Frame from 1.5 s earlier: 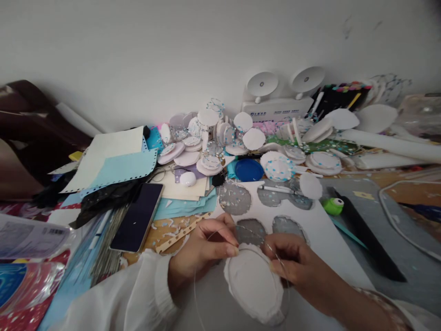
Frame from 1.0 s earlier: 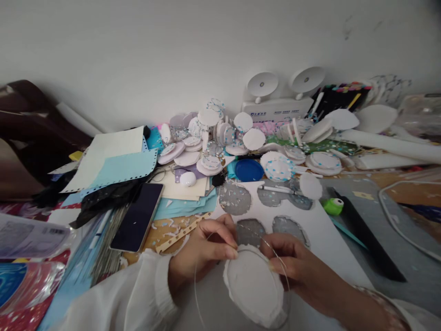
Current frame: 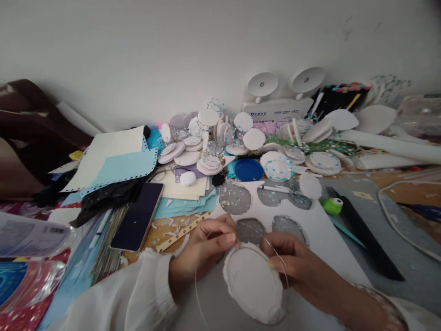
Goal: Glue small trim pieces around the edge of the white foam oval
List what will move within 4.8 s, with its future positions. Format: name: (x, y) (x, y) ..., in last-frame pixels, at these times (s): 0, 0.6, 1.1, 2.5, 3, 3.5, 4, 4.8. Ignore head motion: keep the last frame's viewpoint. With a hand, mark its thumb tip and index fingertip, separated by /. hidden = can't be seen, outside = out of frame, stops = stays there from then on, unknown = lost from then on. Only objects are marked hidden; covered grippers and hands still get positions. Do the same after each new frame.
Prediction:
white foam oval with wire trim: (253, 281) (252, 269) (248, 268) (238, 247) (241, 250) (247, 233) (251, 240) (255, 253)
left hand: (236, 236)/(237, 250) (243, 246)/(236, 242) (221, 225)/(236, 233) (234, 284)/(251, 225) (234, 287)/(256, 232) (233, 225)/(249, 261) (241, 251)/(241, 278) (221, 233)/(232, 280)
right hand: (262, 265)/(279, 265) (262, 255)/(278, 257) (258, 258)/(275, 262) (262, 254)/(269, 267) (256, 255)/(259, 248) (256, 243)/(267, 232) (259, 256)/(272, 281) (263, 257)/(273, 276)

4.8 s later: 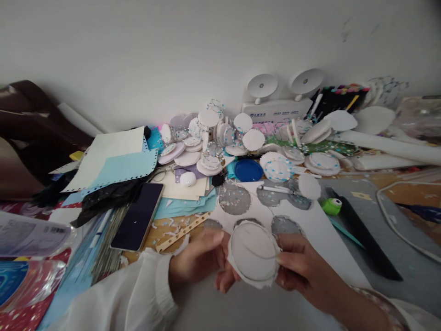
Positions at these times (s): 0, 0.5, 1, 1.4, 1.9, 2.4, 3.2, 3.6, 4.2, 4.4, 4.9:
white foam oval with wire trim: (254, 253) (254, 259) (254, 241) (245, 247) (243, 263) (247, 287) (223, 219) (238, 210) (245, 223) (241, 226) (245, 260)
left hand: (220, 233)/(231, 279) (232, 235)/(221, 267) (226, 214)/(226, 227) (242, 275)/(253, 219) (224, 281)/(252, 223) outside/(257, 224) (240, 240)/(209, 198) (233, 249)/(217, 200) (231, 221)/(229, 237) (223, 219)/(224, 238) (232, 233)/(231, 252)
right hand: (262, 257)/(272, 275) (266, 263)/(272, 286) (267, 242)/(280, 268) (264, 247)/(270, 277) (272, 236)/(274, 260) (270, 256)/(274, 282) (266, 232)/(255, 262) (275, 218)/(268, 242) (285, 221)/(289, 257) (281, 216)/(269, 220) (262, 234)/(251, 231)

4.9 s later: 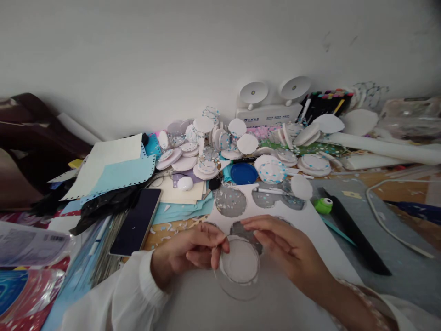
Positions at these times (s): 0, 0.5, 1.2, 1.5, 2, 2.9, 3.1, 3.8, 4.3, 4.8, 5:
white foam oval with wire trim: (240, 260) (239, 255) (240, 255) (228, 255) (228, 270) (236, 275) (236, 276) (241, 279) (238, 272) (240, 274) (235, 262)
left hand: (227, 235)/(227, 253) (221, 219)/(235, 231) (230, 246)/(249, 225) (224, 225)/(253, 241) (209, 244)/(263, 280) (224, 318)/(267, 273) (218, 266)/(275, 270) outside/(277, 288) outside/(262, 266) outside/(264, 259) outside/(255, 250)
right hand: (256, 235)/(245, 233) (255, 230)/(250, 230) (256, 232)/(256, 244) (261, 243)/(256, 246) (256, 249)/(252, 249) (255, 253)/(255, 258) (255, 253)/(258, 258) (251, 265)/(271, 274) (253, 255)/(260, 260) (260, 259)/(268, 274) (262, 252)/(257, 246)

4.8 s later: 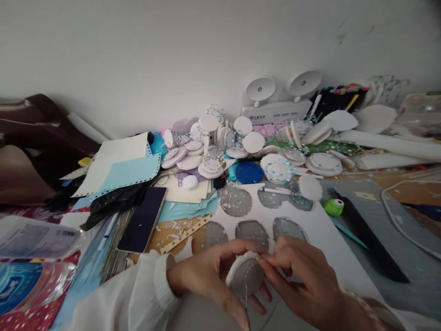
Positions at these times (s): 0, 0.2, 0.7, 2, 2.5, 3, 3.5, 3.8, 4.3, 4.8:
white foam oval with wire trim: (245, 275) (241, 263) (227, 241) hidden (242, 242) (239, 237) (238, 239) (236, 246) (229, 245) (235, 252)
left hand: outside/(271, 260) outside/(261, 251) (248, 316)/(234, 221) (248, 276)/(253, 257) (244, 274)/(247, 268) (236, 263)/(243, 260) (241, 265)/(238, 228) (239, 296)/(242, 215) (226, 270)/(236, 220) (235, 252)/(245, 226)
right hand: (266, 260)/(274, 276) (268, 253)/(263, 247) (274, 276)/(261, 264) (257, 282)/(261, 281) (253, 284)/(262, 285) (259, 272)/(258, 277) (258, 275)/(259, 281) (258, 290)/(264, 300) (274, 285)/(278, 305) (274, 297)/(261, 295)

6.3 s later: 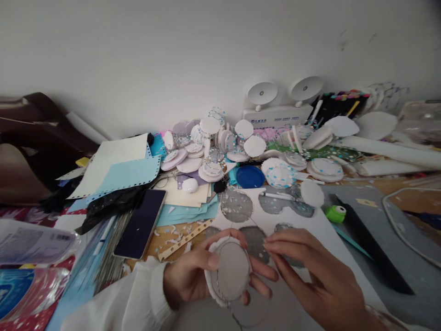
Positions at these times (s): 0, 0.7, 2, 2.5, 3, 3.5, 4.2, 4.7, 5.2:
white foam oval with wire trim: (228, 269) (231, 257) (232, 268) (228, 273) (234, 281) (229, 276) (227, 264) (232, 267) (230, 268)
left hand: (222, 264)/(247, 251) (247, 278)/(237, 239) (246, 310)/(244, 249) (231, 305)/(244, 253) (236, 298)/(258, 250) (231, 287)/(248, 233) (225, 277)/(251, 226) (236, 284)/(248, 245) (245, 303)/(255, 247)
right hand: (277, 253)/(265, 251) (274, 281)/(267, 285) (272, 318)/(251, 314) (277, 303)/(256, 299) outside/(256, 307) (279, 272)/(281, 271) outside/(263, 235) (256, 311)/(258, 247) outside/(249, 248)

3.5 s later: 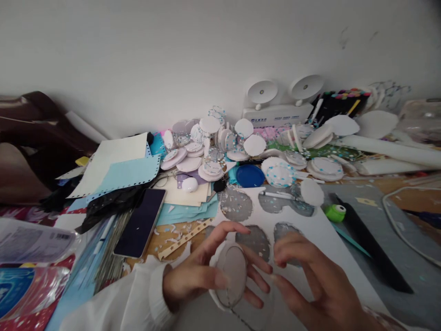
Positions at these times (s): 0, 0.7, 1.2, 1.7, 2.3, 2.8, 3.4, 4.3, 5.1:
white foam oval with wire trim: (229, 275) (226, 263) (231, 266) (229, 267) (227, 259) (226, 257) (228, 260) (227, 257) (241, 258)
left hand: (230, 286)/(248, 232) (225, 275)/(251, 225) (235, 283)/(248, 244) (245, 302)/(255, 246) (239, 297)/(249, 232) (241, 281)/(248, 233) (243, 296)/(251, 237) (251, 301)/(246, 241) (250, 326)/(243, 222)
right hand: (279, 271)/(280, 270) outside/(263, 234) (255, 310)/(258, 246) outside/(249, 247) (267, 314)/(255, 297) (269, 300)/(256, 301) (268, 300)/(258, 306) (252, 296)/(248, 299) (272, 297)/(271, 314)

